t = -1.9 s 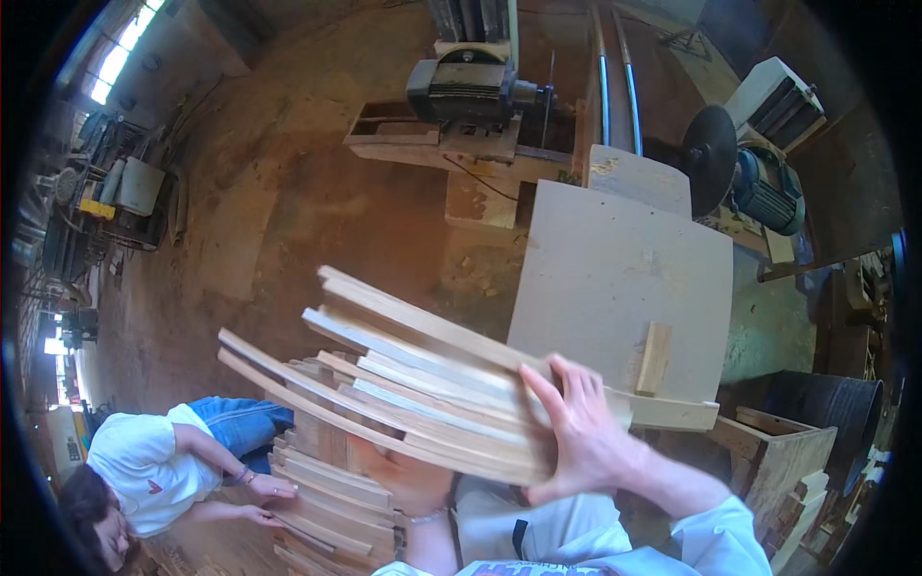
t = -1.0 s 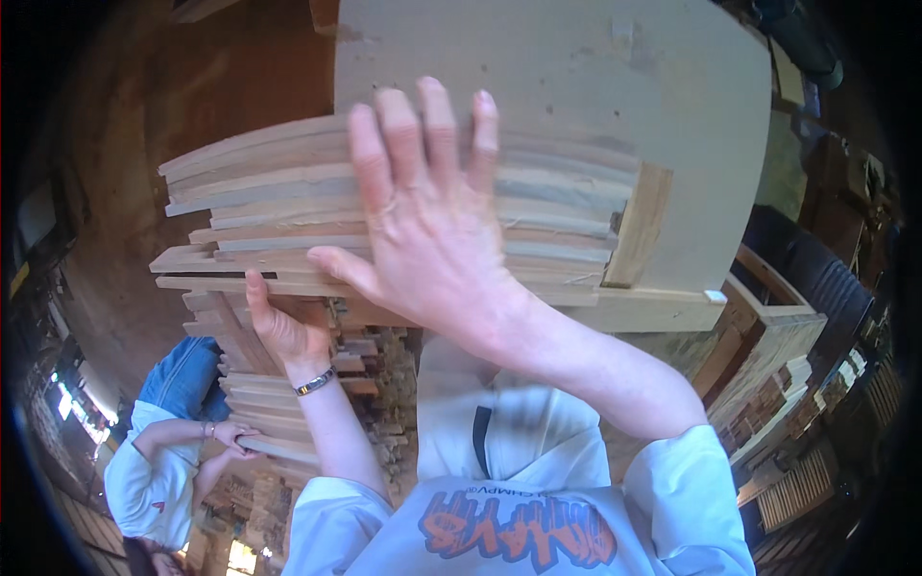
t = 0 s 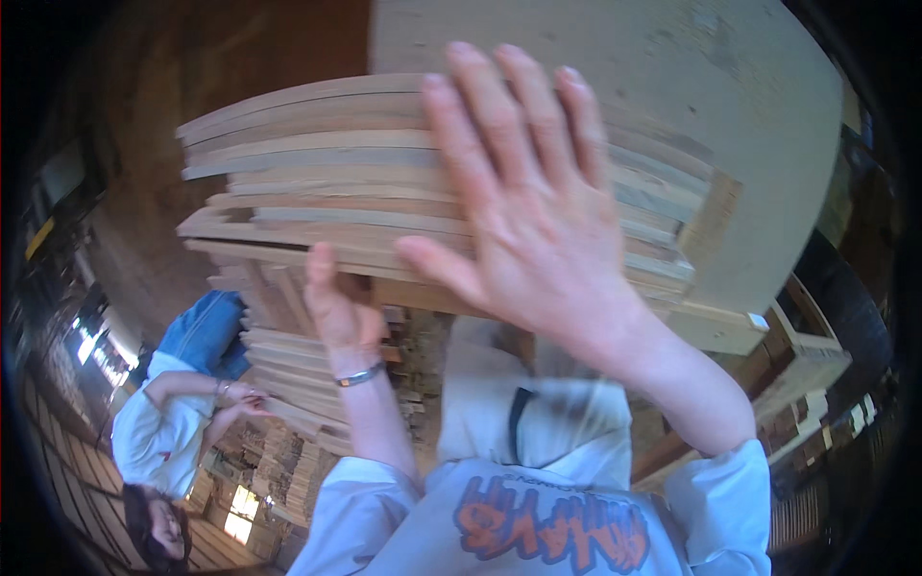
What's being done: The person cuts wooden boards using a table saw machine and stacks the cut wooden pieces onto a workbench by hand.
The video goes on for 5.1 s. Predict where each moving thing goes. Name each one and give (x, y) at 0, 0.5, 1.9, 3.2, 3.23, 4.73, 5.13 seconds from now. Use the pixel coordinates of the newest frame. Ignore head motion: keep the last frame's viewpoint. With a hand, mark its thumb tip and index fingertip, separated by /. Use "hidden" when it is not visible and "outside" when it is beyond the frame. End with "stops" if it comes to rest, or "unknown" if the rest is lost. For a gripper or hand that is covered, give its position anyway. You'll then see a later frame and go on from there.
bundle of wooden slats: (425, 184) (394, 175) (443, 173) (431, 173) (432, 173) (465, 187) (463, 184)
left hand: (317, 243)/(329, 215) (250, 227)/(225, 222) (268, 181)/(243, 170) (225, 166)/(211, 163) (224, 163)/(212, 160) (190, 141)/(185, 137) (202, 128)/(196, 123)
right hand: (411, 250)/(437, 89) (432, 239)/(466, 82) (467, 256)/(504, 106) (490, 269)/(539, 128) (490, 269)/(539, 128) (500, 296)/(546, 153) (520, 325)/(557, 155)

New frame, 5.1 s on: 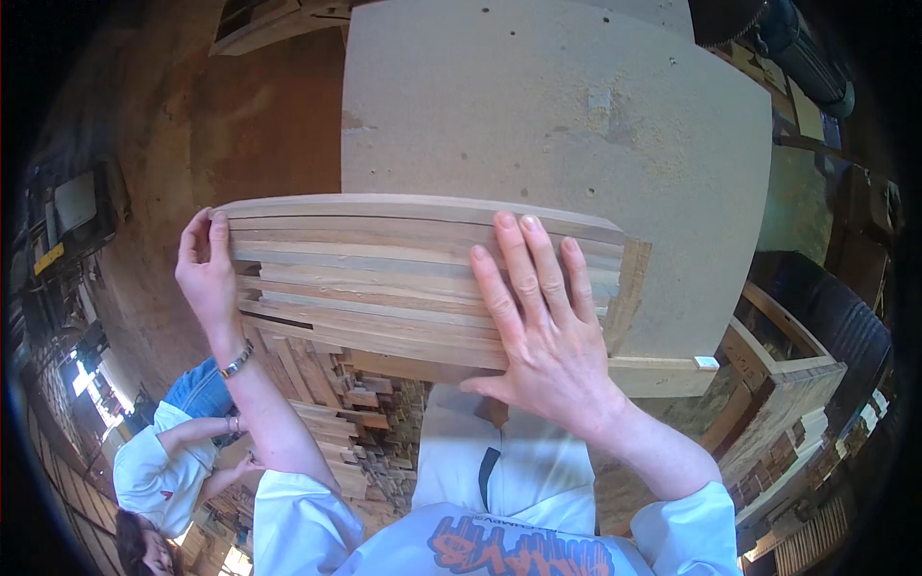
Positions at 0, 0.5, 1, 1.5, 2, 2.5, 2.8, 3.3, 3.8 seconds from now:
bundle of wooden slats: (418, 276) (422, 276) (423, 295) (419, 294) (386, 252) (387, 248) (387, 246) (387, 242) (393, 226)
left hand: (218, 216)/(212, 209) (368, 206)/(366, 161) (596, 244)/(610, 236) (600, 238)/(612, 238) (597, 313)/(609, 290) (290, 276)/(277, 205) (316, 301)/(302, 192) (343, 309)/(335, 299) (275, 216)/(278, 167)
right hand: (468, 388)/(479, 252) (478, 365)/(494, 251) (477, 359)/(487, 252) (478, 358)/(495, 249) (490, 376)/(494, 233) (523, 357)/(517, 213) (523, 352)/(513, 209) (526, 344)/(509, 202) unknown

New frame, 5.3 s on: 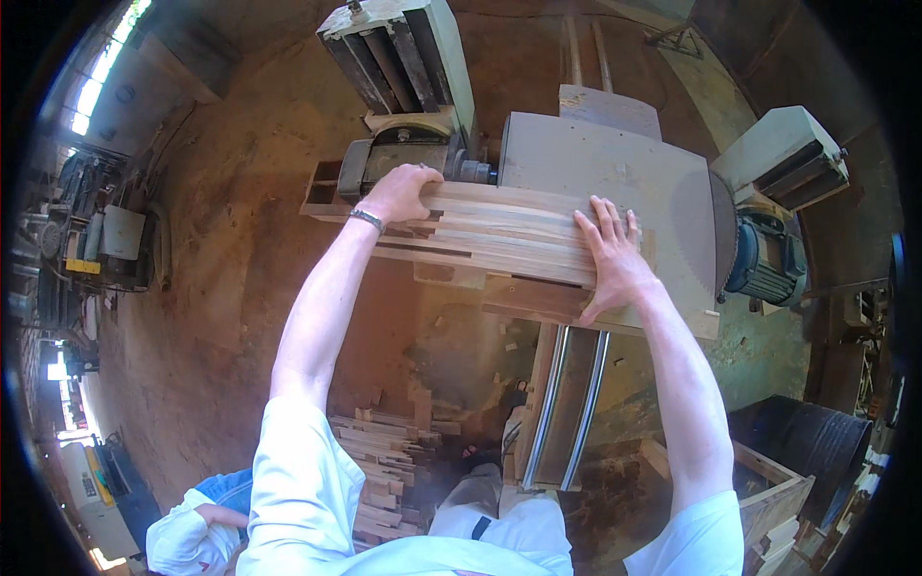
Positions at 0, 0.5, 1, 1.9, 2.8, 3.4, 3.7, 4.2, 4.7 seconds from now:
bundle of wooden slats: (516, 233) (525, 211) (527, 234) (502, 376) (513, 335) (525, 237) (533, 207) (537, 194) (554, 182)
saw's sliding table board: (605, 202) (605, 181) (610, 197) (605, 328) (603, 291) (606, 217) (606, 184) (607, 175) (608, 166)
block of short wood offcuts: hidden (457, 172) (368, 291) (650, 307) (624, 321) stops
left hand: (424, 207)/(439, 181) (427, 182)/(439, 154) (386, 331)/(365, 289) (632, 346)/(634, 324) (422, 335)/(442, 297) (438, 240)/(455, 208) (443, 212)/(460, 179) (445, 198)/(462, 167) (447, 191)/(462, 158)
right hand: (589, 319)/(582, 212) (595, 291)/(583, 186) (588, 317)/(583, 209) (553, 451)/(565, 359) (569, 410)/(574, 309) unknown

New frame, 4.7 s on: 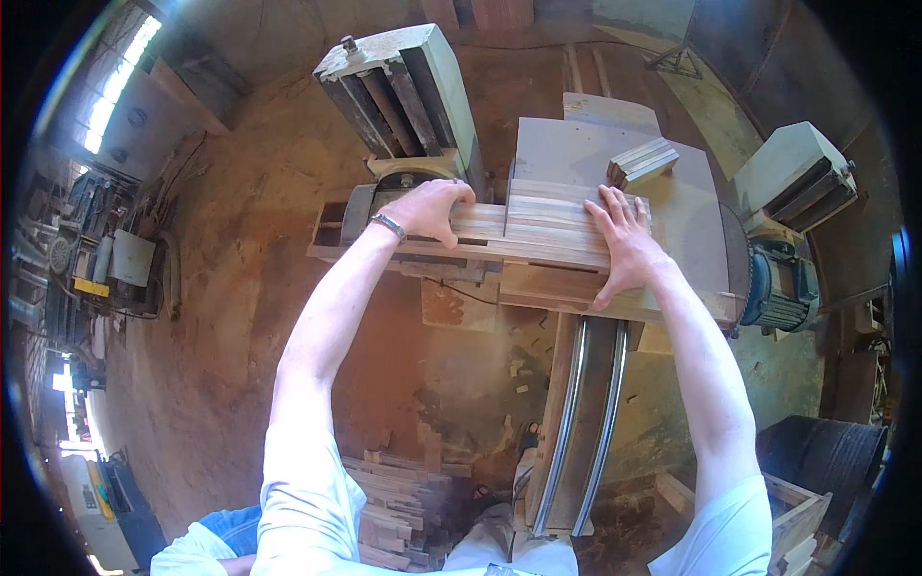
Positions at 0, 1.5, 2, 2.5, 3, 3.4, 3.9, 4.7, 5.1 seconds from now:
bundle of wooden slats: (562, 226) (523, 429) (528, 463) (521, 454) (544, 453) (546, 397) (560, 290) (563, 190) (565, 227)
saw's sliding table board: (617, 204) (595, 362) (607, 417) (603, 414) (612, 408) (607, 366) (618, 252) (616, 178) (599, 209)
bunch of uneven wood offcuts: (464, 223) (696, 371) (673, 373) (661, 352) (663, 189) stops
single wooden offcut strip: hidden hidden hidden hidden hidden (414, 415) (435, 312) (407, 238) (435, 533)
left hand: (452, 238)/(467, 203) (703, 405)/(715, 361) (676, 393)/(681, 362) (664, 379)/(664, 343) (624, 506)/(623, 492) (373, 426)/(377, 405) (398, 310)/(403, 309) (372, 265)/(375, 255) (435, 542)/(427, 538)
right hand: (603, 304)/(592, 200) (556, 451)/(563, 402) (541, 523)/(555, 452) (550, 526)/(556, 453) (566, 481)/(573, 433) (572, 469)/(579, 376) (590, 373)/(588, 265) (599, 257)/(590, 164) (593, 282)/(604, 192)

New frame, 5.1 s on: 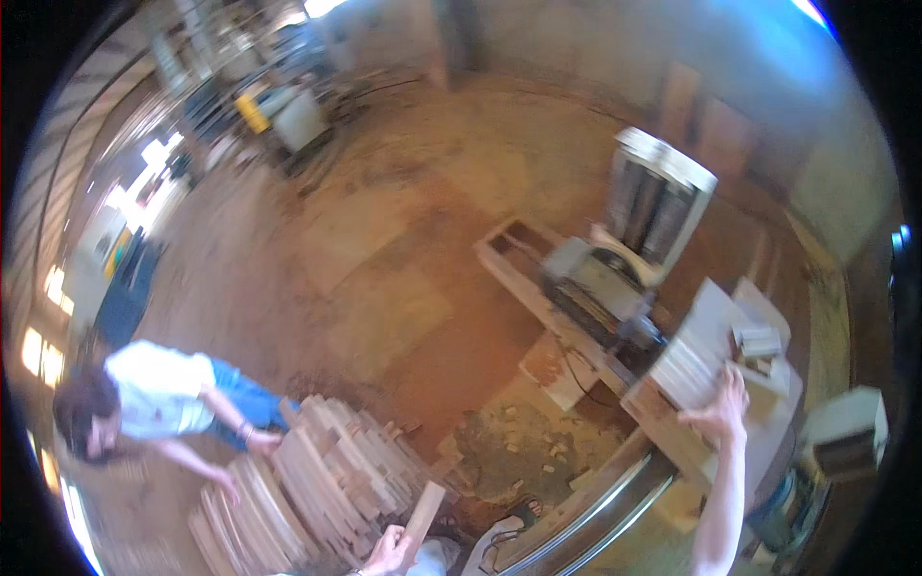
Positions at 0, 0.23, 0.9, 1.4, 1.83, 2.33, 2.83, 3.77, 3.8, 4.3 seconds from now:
bundle of wooden slats: (694, 374) (688, 414) hidden hidden (591, 516) (551, 523) (539, 575) outside outside outside
saw's sliding table board: (723, 377) (714, 411) hidden hidden (640, 516) (596, 500) (595, 514) (593, 539) stops
single wooden offcut strip: (418, 526) (411, 515) hidden hidden (209, 564) (331, 554) (355, 552) (442, 573) outside (644, 572)
left hand: (413, 532)/(407, 525) (412, 553)/(398, 524) unknown
right hand: (686, 424)/(733, 367) (672, 462)/(720, 401) unknown

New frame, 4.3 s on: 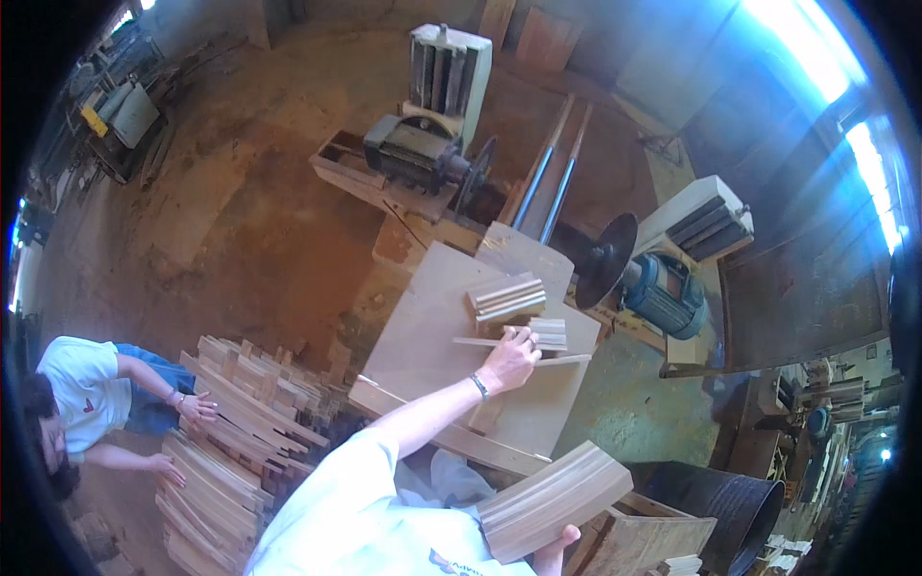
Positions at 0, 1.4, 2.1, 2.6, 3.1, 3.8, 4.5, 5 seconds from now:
bundle of wooden slats: (555, 501) (571, 506) (526, 537) (531, 563) outside (681, 548) (664, 557) (677, 556)
block of short wood offcuts: (506, 298) (522, 320) (563, 317) (811, 546) hidden hidden hidden hidden
bunch of uneven wood offcuts: (536, 336) (540, 343) (556, 333) (790, 545) outside hidden hidden hidden
single wooden offcut strip: (550, 361) (545, 359) (532, 346) (763, 522) outside hidden hidden hidden
left hand: (532, 366)/(533, 353) (529, 367)/(552, 308) (532, 349)/(561, 286) (752, 523)/(827, 478) outside (683, 552)/(686, 532) (670, 558)/(667, 540) (662, 561)/(685, 547)
right hand: (576, 532)/(556, 488) (599, 531)/(567, 493) (526, 558)/(517, 525) outside/(529, 553) outside (686, 553)/(676, 545) (663, 570)/(654, 571) outside

